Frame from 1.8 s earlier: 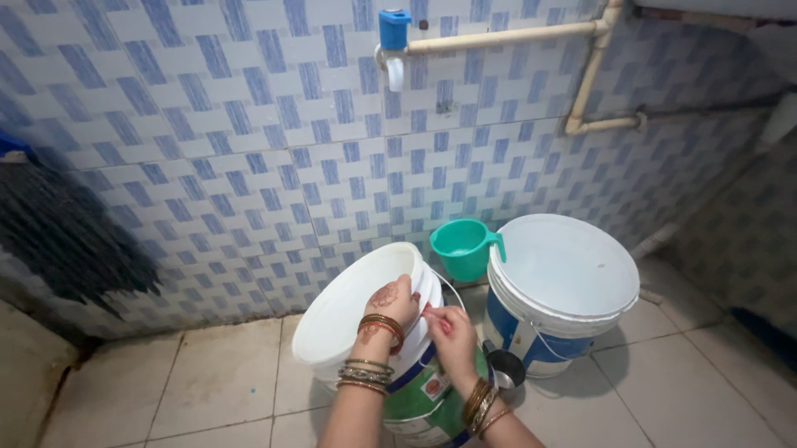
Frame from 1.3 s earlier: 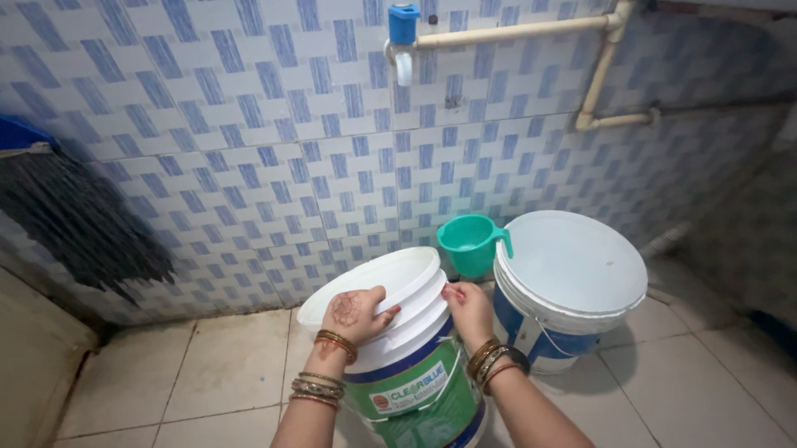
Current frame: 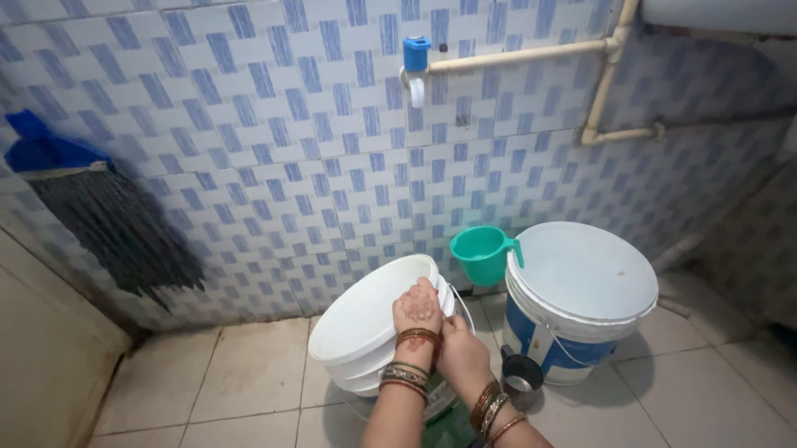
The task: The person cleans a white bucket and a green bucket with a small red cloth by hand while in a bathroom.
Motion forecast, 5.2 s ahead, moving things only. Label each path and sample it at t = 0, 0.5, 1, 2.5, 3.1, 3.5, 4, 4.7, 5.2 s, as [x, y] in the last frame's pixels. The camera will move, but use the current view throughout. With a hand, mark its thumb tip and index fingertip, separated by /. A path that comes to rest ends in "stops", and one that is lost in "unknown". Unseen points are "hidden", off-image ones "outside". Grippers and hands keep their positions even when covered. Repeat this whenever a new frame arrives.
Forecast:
white bucket with green label: [391, 351] [410, 361] [407, 359] [382, 349] stops
small red cloth: hidden [462, 306] [450, 322] [456, 355] [463, 323] [456, 304] [438, 298] [438, 289] [452, 322]
left hand: [435, 293]/[426, 295] [439, 321]/[431, 282] [432, 317]/[428, 283] [440, 347]/[444, 314] [451, 346]/[446, 350] [450, 352]/[443, 355] [443, 358]/[438, 356] [437, 364]/[434, 366] [443, 355]/[440, 361]
right hand: [437, 339]/[438, 323] [456, 317]/[455, 308] [457, 332]/[447, 314] [450, 354]/[447, 343] [464, 332]/[453, 325] [457, 308]/[445, 297] [439, 302]/[440, 285] [435, 290]/[445, 286] [447, 331]/[461, 321]

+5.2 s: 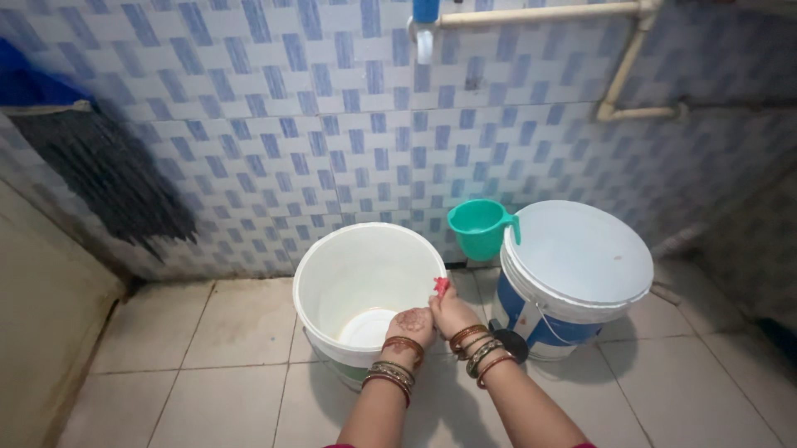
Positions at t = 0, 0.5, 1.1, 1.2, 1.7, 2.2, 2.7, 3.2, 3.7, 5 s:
white bucket with green label: [370, 305] [368, 302] [367, 310] [375, 315] [378, 315] [380, 325] [382, 325] [391, 325] [389, 324] [380, 313]
small red cloth: [441, 287] [446, 328] [480, 345] [473, 335] [405, 290] [434, 262] [439, 278] [441, 307] [445, 279] [429, 271]
left hand: [429, 319]/[425, 324] [426, 315]/[423, 319] [406, 293]/[396, 294] [400, 284]/[386, 284] [397, 283]/[382, 251] [408, 303]/[407, 264] [416, 298]/[411, 261] [425, 294]/[421, 258] [424, 285]/[419, 251] [416, 273]/[400, 244]
right hand: [435, 296]/[450, 287] [442, 327]/[435, 323] [492, 333]/[481, 330] [486, 329]/[475, 324] [413, 293]/[406, 285] [433, 267]/[433, 258] [438, 287]/[437, 281] [434, 330]/[430, 312] [443, 295]/[439, 285] [433, 288]/[426, 277]

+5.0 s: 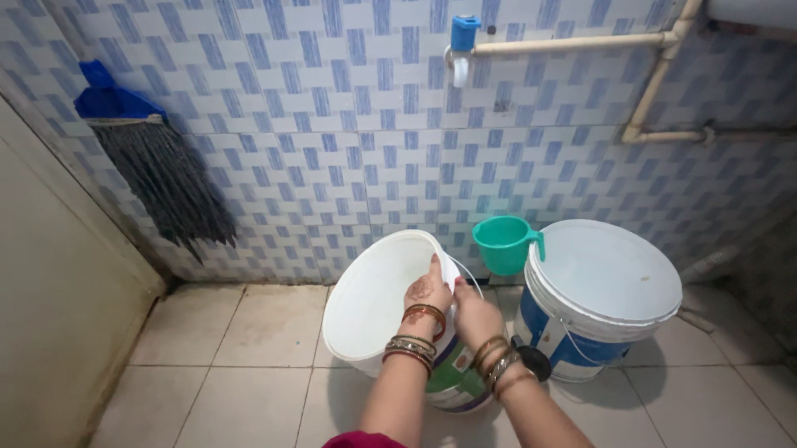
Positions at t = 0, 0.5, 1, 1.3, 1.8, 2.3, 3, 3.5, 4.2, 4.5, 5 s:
white bucket with green label: [411, 321] [408, 326] [410, 325] [423, 324] [415, 329] [417, 325] [424, 324] [424, 330] [429, 328] stops
small red cloth: [458, 284] [460, 295] [459, 295] [470, 268] [471, 285] [469, 281] [476, 273] [471, 282] [478, 276] stops
left hand: [446, 284]/[431, 257] [455, 288]/[426, 256] [450, 286]/[428, 257] [454, 293]/[446, 260] [456, 290]/[445, 261] [451, 280]/[443, 255] [454, 286]/[454, 257] [453, 291]/[452, 261] [456, 299]/[462, 265] [450, 291]/[454, 257] [457, 296]/[461, 264]
right hand: [461, 299]/[454, 289] [462, 317]/[455, 295] [463, 312]/[465, 303] [464, 285]/[464, 269] [475, 303]/[473, 276] [474, 301]/[467, 276] [473, 293]/[472, 262] [471, 293]/[473, 283] [478, 285]/[477, 264] stops

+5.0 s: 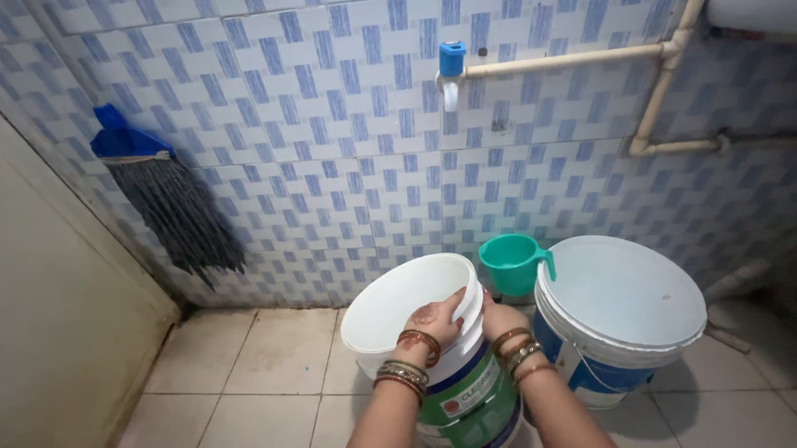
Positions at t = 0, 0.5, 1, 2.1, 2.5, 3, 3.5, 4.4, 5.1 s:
white bucket with green label: [433, 352] [433, 351] [416, 348] [420, 354] [416, 350] [420, 354] [416, 351] [422, 357] [421, 356]
small red cloth: [487, 296] [490, 310] [457, 316] [474, 301] [468, 317] [465, 290] [452, 328] [473, 301] [474, 302]
left hand: [459, 321]/[463, 287] [469, 314]/[464, 284] [439, 304]/[427, 274] [466, 316]/[448, 275] [451, 306]/[438, 274] [439, 324]/[433, 284] [435, 317]/[423, 281] [447, 331]/[442, 293] [449, 333]/[444, 294]
right hand: [482, 308]/[483, 287] [488, 315]/[486, 312] [460, 339]/[452, 309] [479, 329]/[471, 296] [469, 326]/[462, 334] [465, 292]/[461, 287] [453, 356]/[449, 320] [471, 318]/[471, 295] [473, 323]/[472, 291]

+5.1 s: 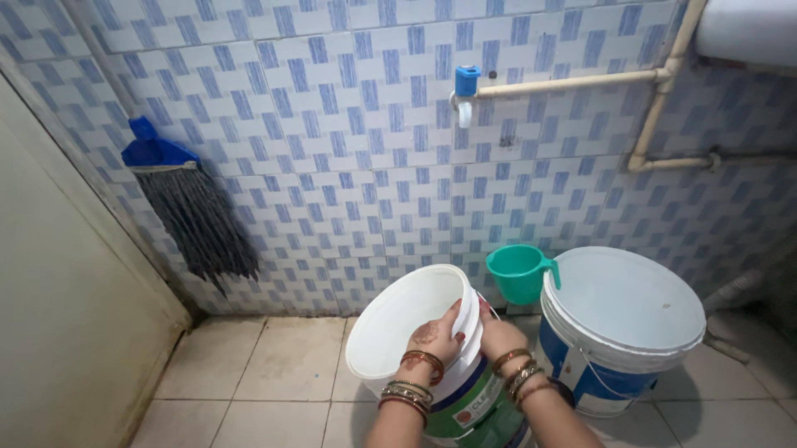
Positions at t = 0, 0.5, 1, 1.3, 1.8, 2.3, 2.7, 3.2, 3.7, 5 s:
white bucket with green label: [436, 358] [435, 355] [437, 351] [435, 353] [431, 354] [438, 354] [427, 356] [434, 365] [420, 374] [434, 364]
small red cloth: [484, 309] [480, 314] [490, 312] [482, 330] [483, 316] [481, 298] [473, 333] [482, 317] [461, 371] [490, 314]
left hand: [462, 336]/[457, 299] [458, 326]/[452, 291] [466, 330]/[461, 294] [463, 322]/[455, 288] [456, 330]/[453, 295] [452, 334]/[452, 296] [452, 328]/[447, 292] [437, 342]/[438, 306] [447, 313]/[436, 316] [449, 329]/[439, 325]
right hand: [484, 328]/[483, 298] [487, 338]/[482, 310] [487, 324]/[489, 310] [487, 358]/[480, 327] [487, 339]/[486, 309] [482, 307]/[474, 296] [478, 353]/[468, 329] [483, 328]/[476, 318] [481, 366]/[468, 353] [487, 308]/[489, 306]

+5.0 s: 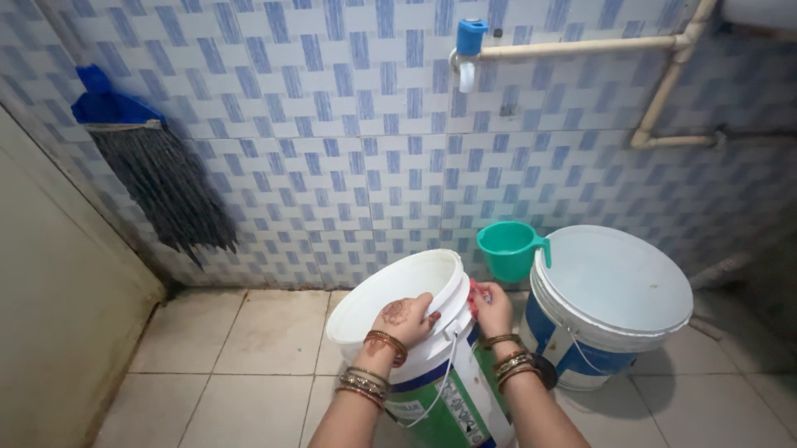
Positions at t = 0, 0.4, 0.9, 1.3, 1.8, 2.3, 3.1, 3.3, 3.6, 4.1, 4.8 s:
white bucket with green label: [420, 350] [420, 345] [404, 342] [427, 338] [438, 318] [442, 309] [439, 301] [440, 301] [439, 298] stops
small red cloth: [477, 296] [459, 341] [432, 367] [440, 373] hidden hidden hidden hidden hidden [465, 339] [456, 256]
left hand: [436, 314]/[425, 309] [428, 296]/[416, 296] [376, 293]/[362, 292] [377, 317]/[366, 321] [411, 306]/[363, 291] [397, 311]/[368, 269] [401, 297]/[412, 270] [397, 299]/[409, 271] [394, 304]/[408, 269] [397, 297]/[405, 264] [396, 299]/[403, 263]
right hand: [474, 290]/[476, 288] [463, 337]/[462, 330] [424, 367]/[440, 344] [429, 374]/[456, 330] [464, 352]/[472, 311] [462, 346]/[477, 301] [467, 334]/[474, 293] [471, 327]/[474, 293] [470, 327]/[473, 292] [465, 322]/[473, 295] [452, 257]/[452, 255]

